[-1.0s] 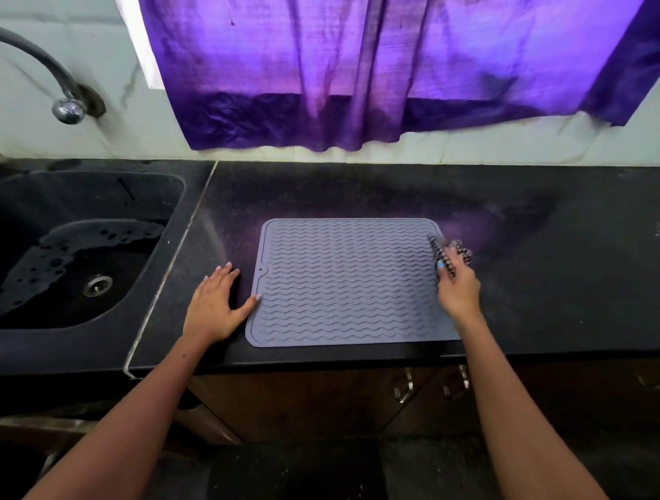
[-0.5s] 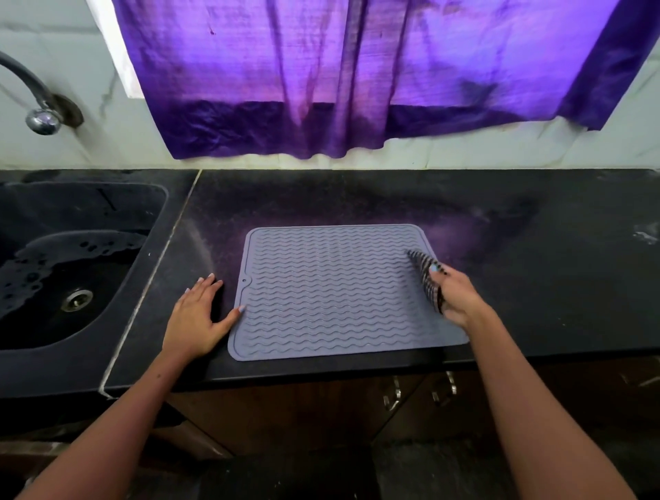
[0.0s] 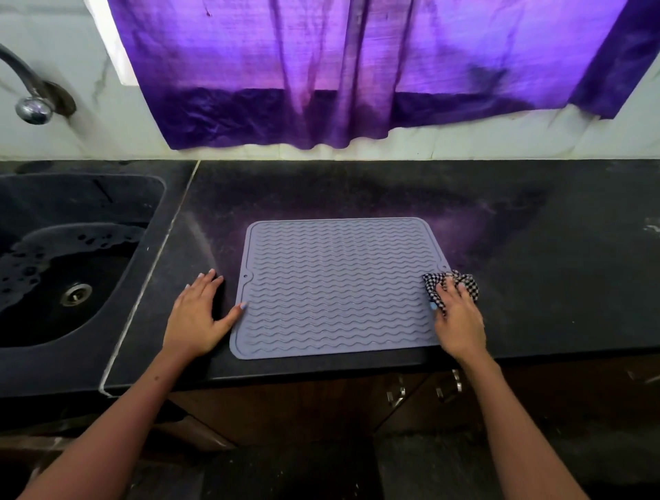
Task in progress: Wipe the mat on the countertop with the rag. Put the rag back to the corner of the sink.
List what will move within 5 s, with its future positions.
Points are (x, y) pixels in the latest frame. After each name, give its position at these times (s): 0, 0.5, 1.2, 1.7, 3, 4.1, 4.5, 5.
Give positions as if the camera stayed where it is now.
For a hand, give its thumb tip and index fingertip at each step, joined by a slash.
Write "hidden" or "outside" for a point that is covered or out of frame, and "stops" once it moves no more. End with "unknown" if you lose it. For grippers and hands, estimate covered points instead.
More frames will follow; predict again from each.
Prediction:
black and white checkered rag: (451, 288) (424, 258) (377, 250) (342, 232) (277, 248) (327, 248) (175, 231) outside
left hand: (244, 304)/(220, 278) (243, 303)/(220, 276) (242, 301)/(221, 275) (242, 302)/(221, 275) (235, 298)/(221, 273) (233, 298)/(222, 274) (158, 228)/(185, 232) outside
right hand: (438, 309)/(438, 282) (408, 279)/(414, 257) (372, 271)/(372, 243) (343, 247)/(341, 222) (280, 265)/(275, 236) (322, 256)/(318, 240) (177, 215)/(156, 217) outside

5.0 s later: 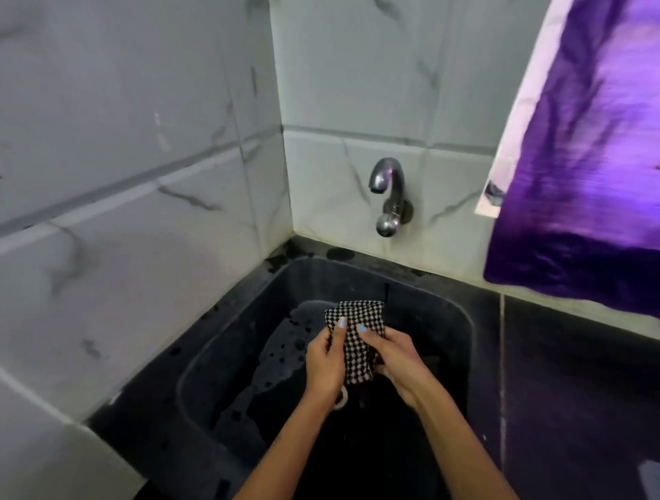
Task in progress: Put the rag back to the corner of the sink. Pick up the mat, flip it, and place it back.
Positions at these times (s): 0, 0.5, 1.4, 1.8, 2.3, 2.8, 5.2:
black and white checkered rag: (356, 336) (310, 264) (302, 241) (298, 243) stops
gray ribbed silicone mat: (651, 480) (651, 480) (651, 480) (651, 480) (651, 480) (651, 480) (498, 420)
left hand: (342, 321)/(356, 334) (309, 270)/(295, 253) (297, 249)/(294, 241) (295, 251)/(289, 247) (326, 254)/(312, 247) (555, 400)/(499, 366) unknown
right hand: (359, 327)/(351, 328) (319, 256)/(310, 255) (308, 241)/(305, 232) (305, 239)/(307, 229) (368, 249)/(368, 238) outside (586, 296)/(564, 291)

